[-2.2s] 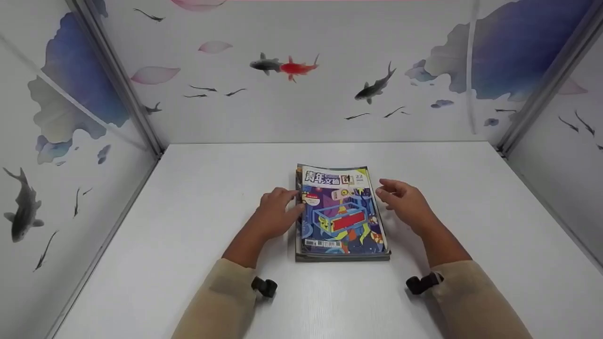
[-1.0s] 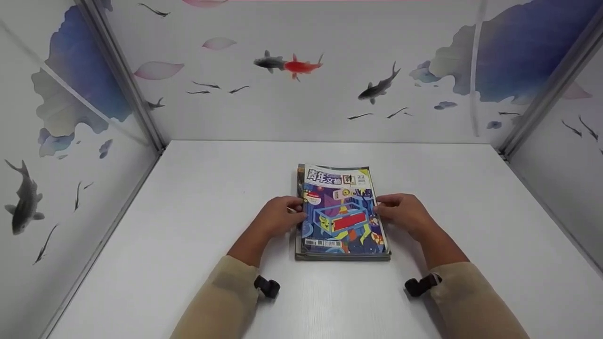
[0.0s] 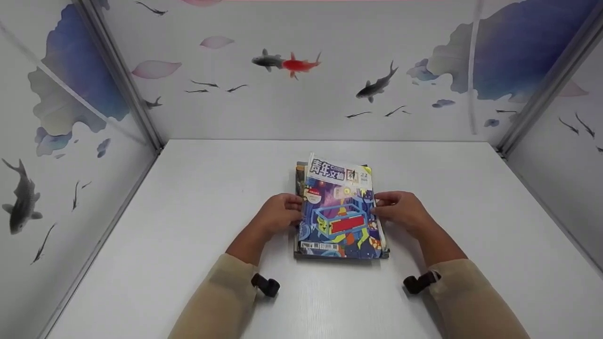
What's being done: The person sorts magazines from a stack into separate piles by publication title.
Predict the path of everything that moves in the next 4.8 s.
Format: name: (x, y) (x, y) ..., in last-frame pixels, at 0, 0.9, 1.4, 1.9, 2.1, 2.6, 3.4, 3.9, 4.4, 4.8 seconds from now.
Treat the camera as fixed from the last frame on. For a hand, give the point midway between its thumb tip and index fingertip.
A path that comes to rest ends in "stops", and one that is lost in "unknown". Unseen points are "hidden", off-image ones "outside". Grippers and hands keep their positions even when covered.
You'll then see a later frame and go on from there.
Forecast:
blue-purple illustrated magazine: (340, 207) (344, 203) (365, 202) (394, 204) (408, 206) (429, 215) stops
left hand: (309, 210) (312, 205) (332, 201) (361, 202) (374, 204) (398, 210) (400, 214) (385, 207) (360, 196) (334, 189)
right hand: (375, 205) (383, 190) (403, 187) (429, 189) (442, 190) (459, 195) (468, 199) (447, 192) (409, 190) (391, 186)

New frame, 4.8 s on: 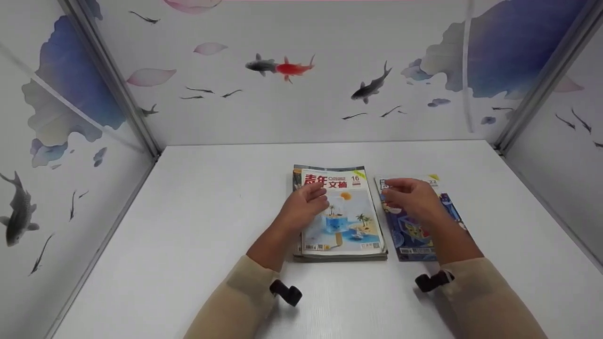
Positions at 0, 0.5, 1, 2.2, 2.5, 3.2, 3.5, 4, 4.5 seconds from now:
white magazine with beach cover: (338, 211) (338, 211) (339, 211) (341, 212) (343, 215) (344, 218) (344, 216) (350, 214) (370, 212)
left hand: (330, 191) (308, 191) (306, 196) (308, 201) (311, 203) (314, 207) (313, 206) (317, 204) (337, 201)
right hand: (388, 187) (378, 188) (377, 194) (376, 202) (376, 201) (374, 203) (375, 200) (383, 194) (402, 193)

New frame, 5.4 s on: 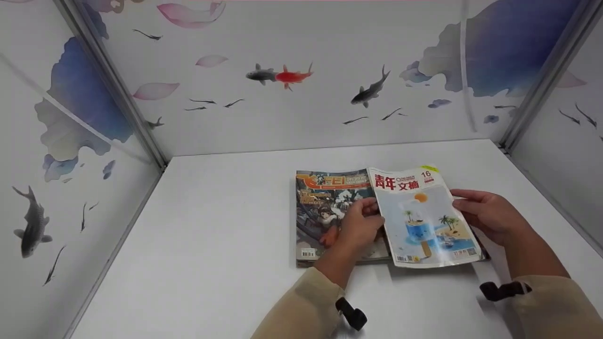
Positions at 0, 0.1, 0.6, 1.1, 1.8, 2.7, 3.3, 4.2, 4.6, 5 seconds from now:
left hand: (385, 209) (388, 208) (399, 213) (394, 208) (348, 200) (298, 197) (301, 204) (302, 209) stops
right hand: (452, 197) (455, 196) (463, 202) (467, 199) (416, 191) (380, 189) (379, 198) (377, 204) stops

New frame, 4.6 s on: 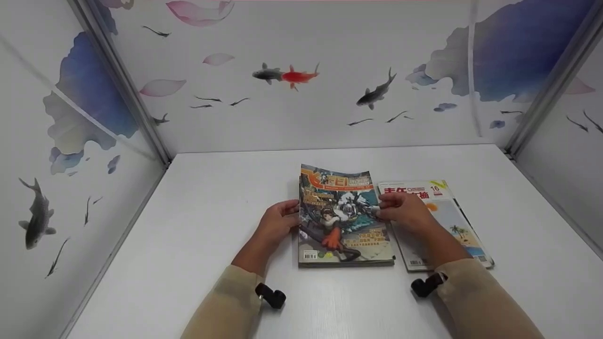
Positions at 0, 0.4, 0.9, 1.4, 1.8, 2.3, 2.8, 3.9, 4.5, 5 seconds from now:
comic magazine with orange title: (341, 214) (341, 212) (340, 212) (340, 210) (338, 212) (325, 210) (289, 211) (242, 224) stops
left hand: (305, 211) (307, 213) (305, 214) (303, 214) (301, 210) (289, 208) (254, 209) (213, 215) (206, 215) (226, 206)
right hand: (380, 206) (380, 206) (381, 204) (380, 202) (379, 198) (367, 194) (333, 193) (288, 207) (288, 208) (300, 202)

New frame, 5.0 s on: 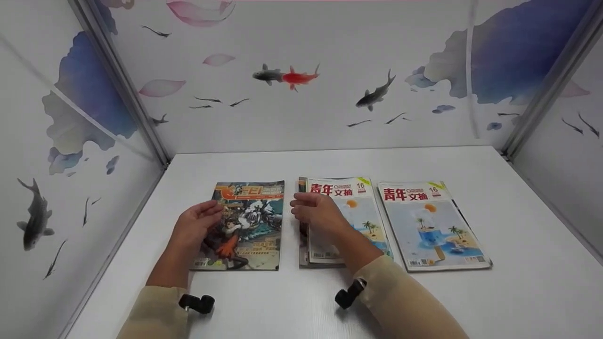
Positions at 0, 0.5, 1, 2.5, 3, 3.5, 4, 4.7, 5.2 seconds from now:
left hand: (226, 207) (271, 204) (298, 209) (311, 216) (310, 216) (311, 216) (312, 217) (316, 217) (317, 221)
right hand: (299, 202) (337, 196) (373, 196) (385, 204) stops

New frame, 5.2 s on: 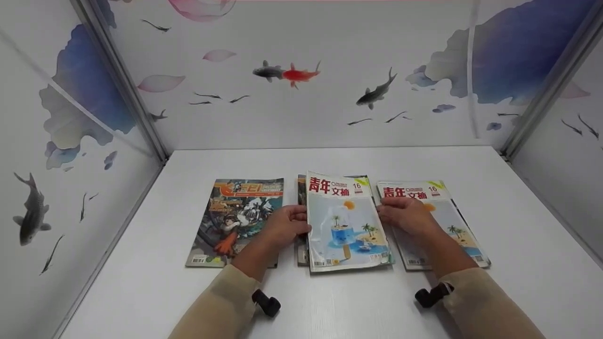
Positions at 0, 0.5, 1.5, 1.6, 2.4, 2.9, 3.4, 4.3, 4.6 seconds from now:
white magazine with beach cover: (345, 222) (347, 217) (387, 216) (395, 216) (434, 227) stops
left hand: (316, 219) (316, 217) (352, 208) (362, 209) (403, 222) (404, 225) (395, 219) (337, 204) (321, 200)
right hand: (382, 205) (383, 205) (418, 196) (427, 198) (464, 209) (471, 211) (468, 207) (404, 200) (388, 197)

